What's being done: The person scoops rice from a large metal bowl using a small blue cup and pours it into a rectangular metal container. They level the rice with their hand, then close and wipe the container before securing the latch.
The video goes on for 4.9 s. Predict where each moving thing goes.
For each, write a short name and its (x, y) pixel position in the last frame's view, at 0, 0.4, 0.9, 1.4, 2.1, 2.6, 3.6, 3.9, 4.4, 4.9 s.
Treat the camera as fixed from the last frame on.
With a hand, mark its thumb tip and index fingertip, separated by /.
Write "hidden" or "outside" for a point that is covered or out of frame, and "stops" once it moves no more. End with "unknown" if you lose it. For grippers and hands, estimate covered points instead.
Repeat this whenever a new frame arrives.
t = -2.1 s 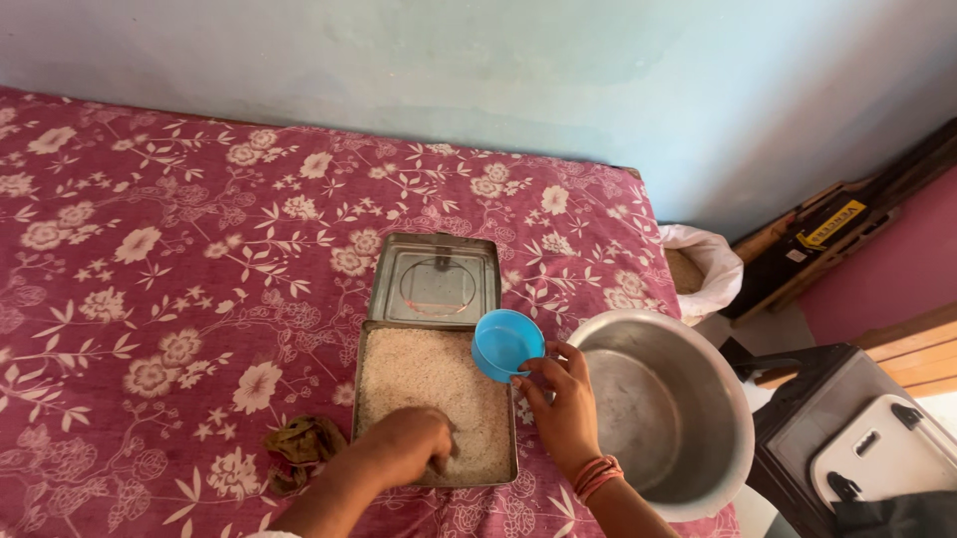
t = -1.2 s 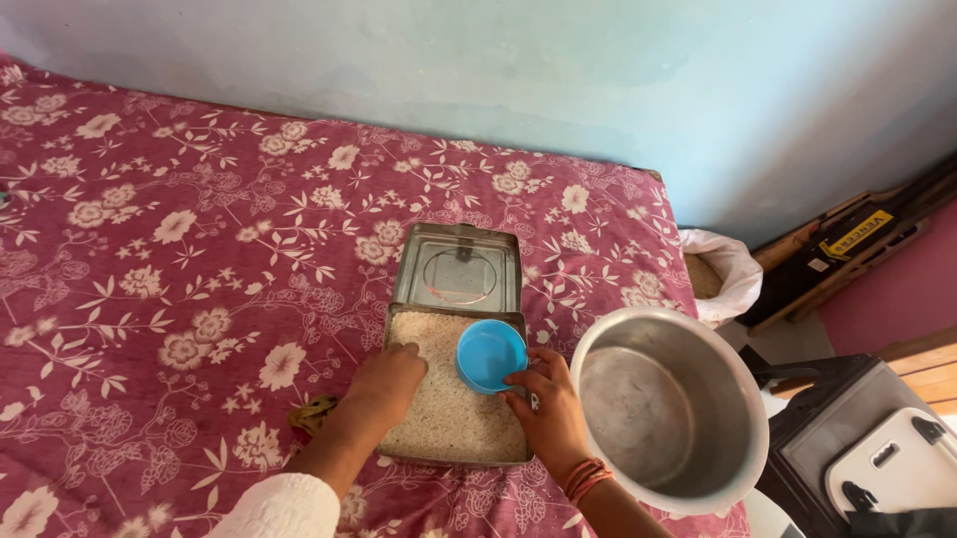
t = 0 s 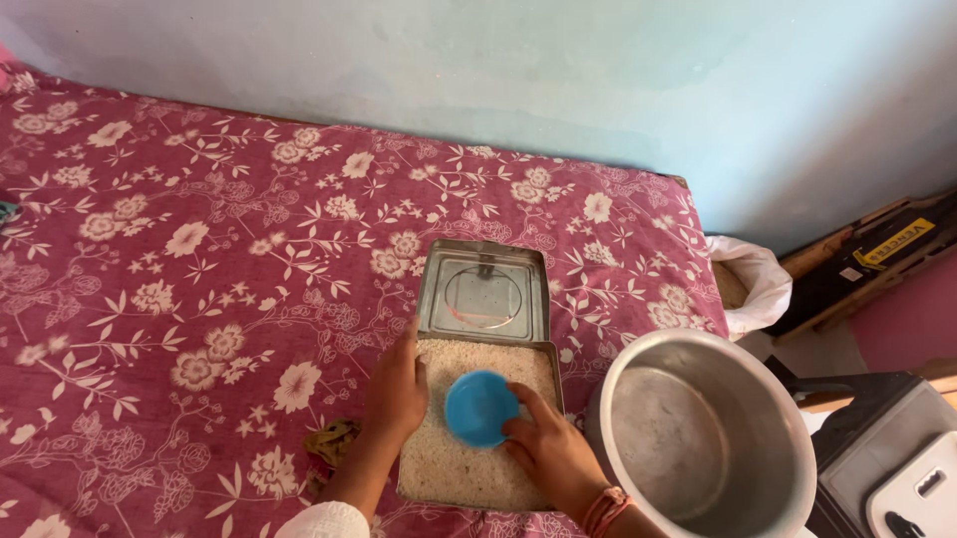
small blue plastic cup: (481, 408) (472, 390) (472, 390) (472, 390) (472, 390) (472, 390) (472, 390) (472, 390) hidden hidden
square metal container with hinged lid: (480, 374) (480, 374) (478, 372) (473, 362) (475, 341) (481, 332) (492, 453) (482, 481) (477, 443) (484, 418)
left hand: (424, 358)/(414, 312) (420, 294)/(419, 296) (453, 332)/(410, 282) (462, 300)/(421, 244) (495, 223)/(464, 207) (518, 177)/(485, 161) (523, 312)/(493, 287) (486, 393)/(476, 355) (488, 496)/(466, 431) (416, 435)/(385, 404)
right hand: (508, 449)/(506, 436) (522, 422)/(516, 359) (548, 409)/(552, 341) (548, 406)/(542, 334) (557, 398)/(560, 327) (544, 381)/(557, 325) (547, 367)/(545, 299) (544, 391)/(523, 350) (546, 499)/(512, 436) (565, 448)/(558, 449)

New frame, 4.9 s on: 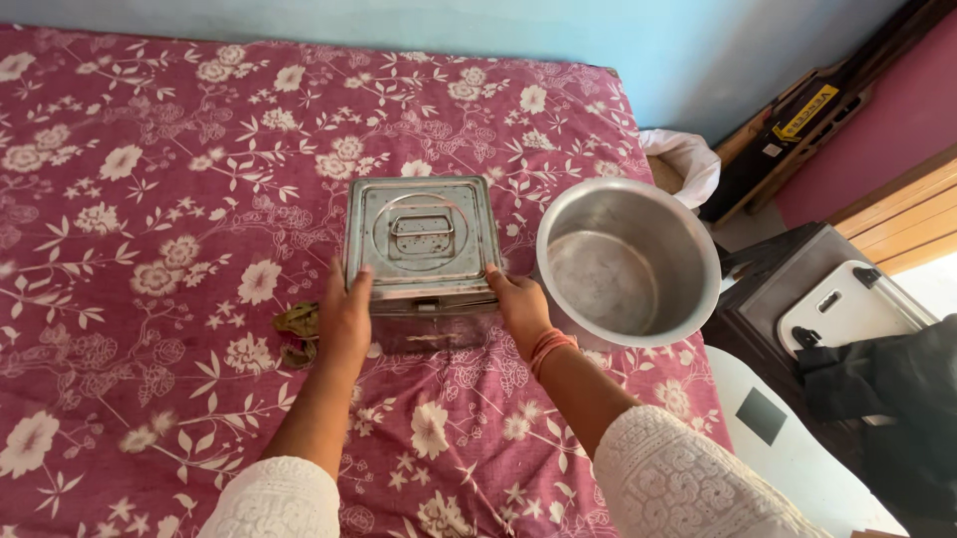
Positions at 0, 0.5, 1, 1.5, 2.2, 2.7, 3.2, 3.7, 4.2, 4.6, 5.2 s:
left hand: (365, 266)/(338, 255) (348, 274)/(349, 282) (365, 295)/(359, 315) (359, 307)/(375, 258) (430, 345)/(423, 265) (426, 334)/(418, 261) (403, 306)/(419, 260) (402, 308)/(420, 267) (416, 318)/(413, 262) (378, 338)/(353, 262) (258, 331)/(202, 289)
right hand: (488, 266)/(487, 276) (482, 266)/(483, 286) (484, 280)/(487, 292) (486, 286)/(497, 281) (482, 287)/(496, 235) (447, 341)/(430, 271) (440, 318)/(434, 268) (440, 311)/(436, 269) (452, 315)/(432, 269) (388, 333)/(398, 280) (254, 329)/(256, 269)

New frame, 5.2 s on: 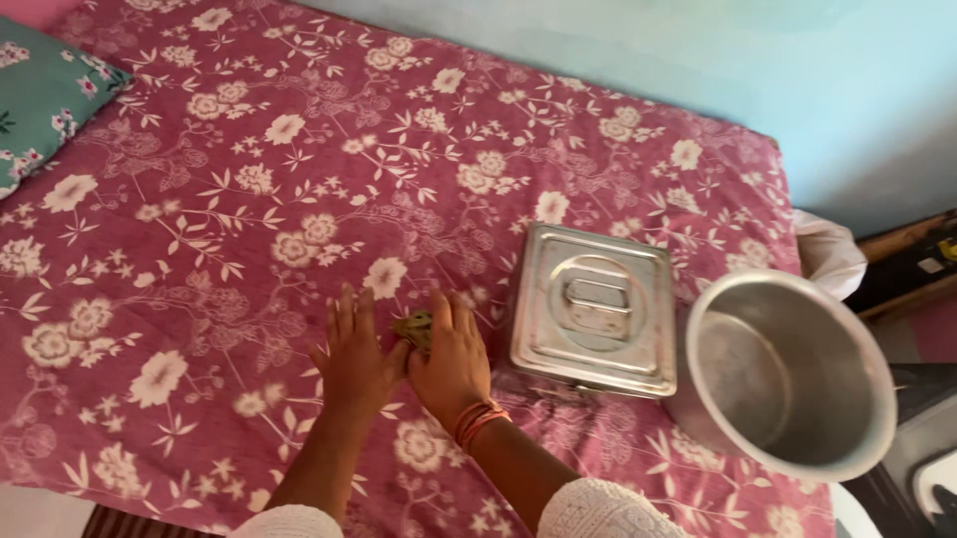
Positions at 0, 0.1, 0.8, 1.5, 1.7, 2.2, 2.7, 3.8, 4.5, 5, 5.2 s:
olive-brown cloth rag: (414, 329) (414, 329) (436, 334) (431, 252) (488, 264) (534, 257) (628, 252) (619, 272) (563, 252) (574, 288) (619, 276)
left hand: (408, 346)/(366, 290) (402, 346)/(356, 298) (411, 356)/(387, 328) (428, 261)/(435, 257) (503, 255)/(505, 254) (556, 288)/(543, 249) (646, 297)/(647, 256) (643, 330)/(636, 286) (590, 287)/(575, 245) (624, 327)/(594, 288) (652, 337)/(643, 293)
right hand: (421, 352)/(437, 291) (407, 351)/(429, 300) (433, 382)/(424, 359) (432, 275)/(433, 268) (527, 289)/(529, 272) (628, 305)/(643, 276) (646, 308)/(637, 288) (669, 295)/(647, 276) (657, 289)/(652, 272) (666, 284)/(652, 268) (673, 279)/(653, 265)

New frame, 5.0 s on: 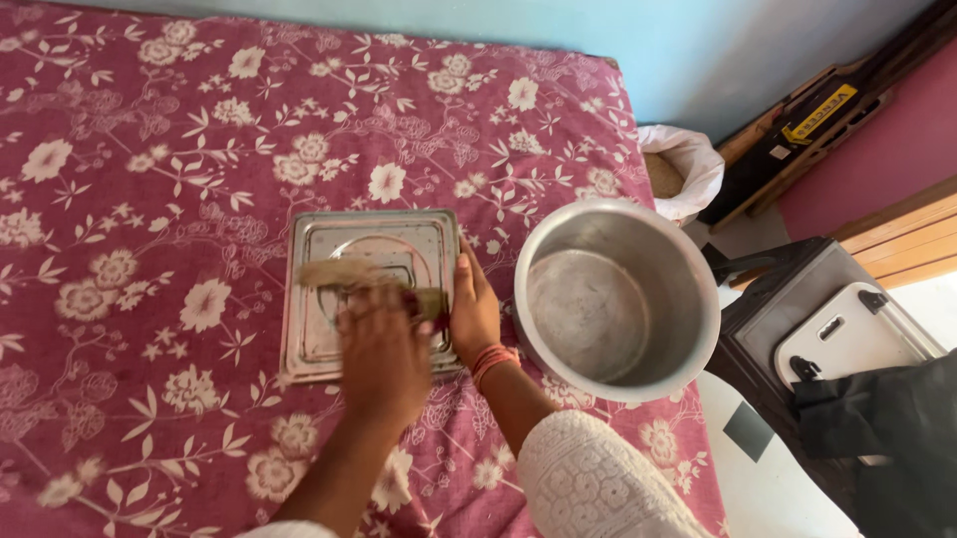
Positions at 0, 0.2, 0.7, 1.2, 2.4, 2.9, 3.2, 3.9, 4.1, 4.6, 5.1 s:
olive-brown cloth rag: (371, 284) (408, 261) (311, 317) (379, 321) (336, 353) (374, 402) (379, 367) (440, 368) (400, 375) (431, 353) (418, 376)
left hand: (426, 319)/(388, 280) (447, 327)/(434, 277) (334, 376)/(320, 325) (405, 395)/(399, 342) (408, 370)/(372, 349) (378, 420)/(391, 397) (436, 377)/(411, 352) (431, 382)/(444, 362) (388, 393)/(412, 372) (421, 376)/(439, 355) (379, 383)/(398, 367)
right hand: (464, 258)/(460, 240) (471, 251)/(460, 236) (439, 273)/(452, 229) (415, 339)/(414, 298) (465, 334)/(424, 315) (455, 328)/(423, 304) (453, 324)/(417, 307) (445, 323)/(422, 309) (445, 322)/(422, 308) (444, 290)/(441, 289) (454, 281)/(451, 278)

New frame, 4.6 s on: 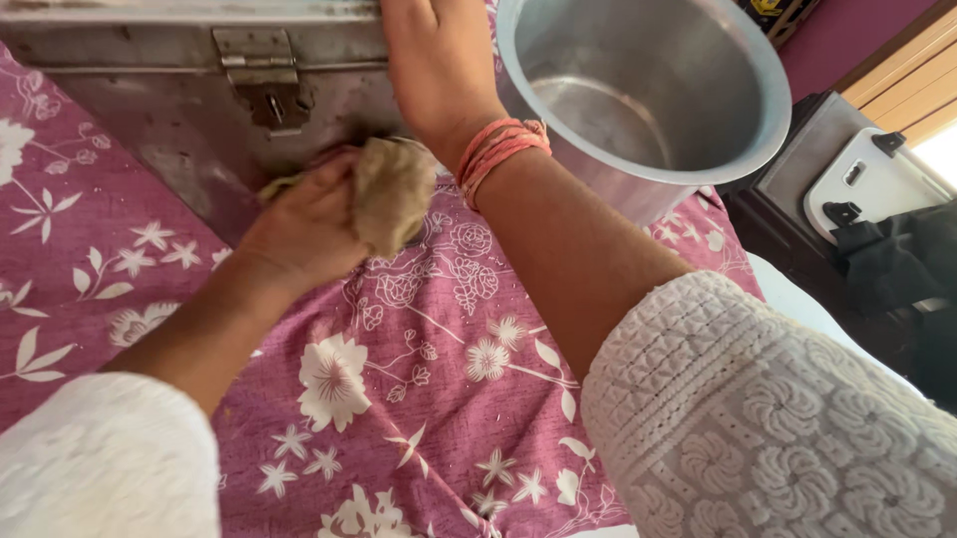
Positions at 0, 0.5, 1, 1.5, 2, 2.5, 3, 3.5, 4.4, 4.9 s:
olive-brown cloth rag: (383, 190) (367, 257) (167, 125) (214, 217) (52, 104) outside outside (119, 111) outside outside
left hand: (370, 233)/(397, 194) (306, 269)/(335, 247) (217, 167)/(203, 86) (227, 212)/(148, 218) (1, 55)/(74, 37) outside outside (144, 124)/(207, 131) outside outside
right hand: outside/(387, 6) (409, 29)/(405, 23) outside outside outside outside outside outside outside outside

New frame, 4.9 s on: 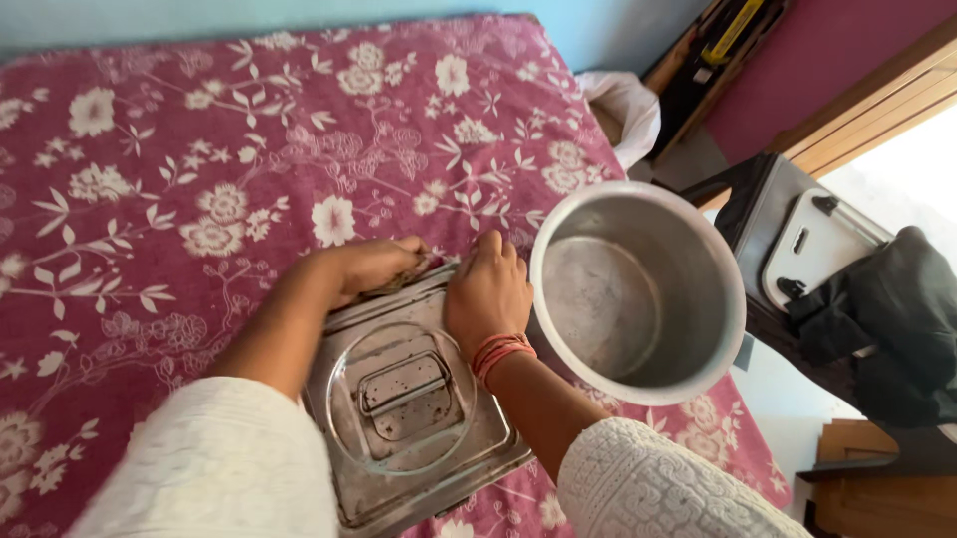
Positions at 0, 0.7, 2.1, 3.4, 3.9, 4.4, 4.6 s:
olive-brown cloth rag: (396, 282) hidden (511, 307) (464, 338) (509, 392) (560, 404) (606, 373)
left hand: (424, 266)/(436, 268) (421, 274)/(450, 269) (500, 280)/(506, 280) (497, 309)/(474, 254) (475, 314)/(458, 259) (477, 354)/(462, 307) (569, 366)/(564, 330)
right hand: (471, 249)/(480, 248) (457, 234)/(459, 260) (521, 329)/(519, 280) (472, 347)/(449, 346) (505, 389)/(480, 423) (573, 393)/(559, 379) (626, 354)/(608, 343)

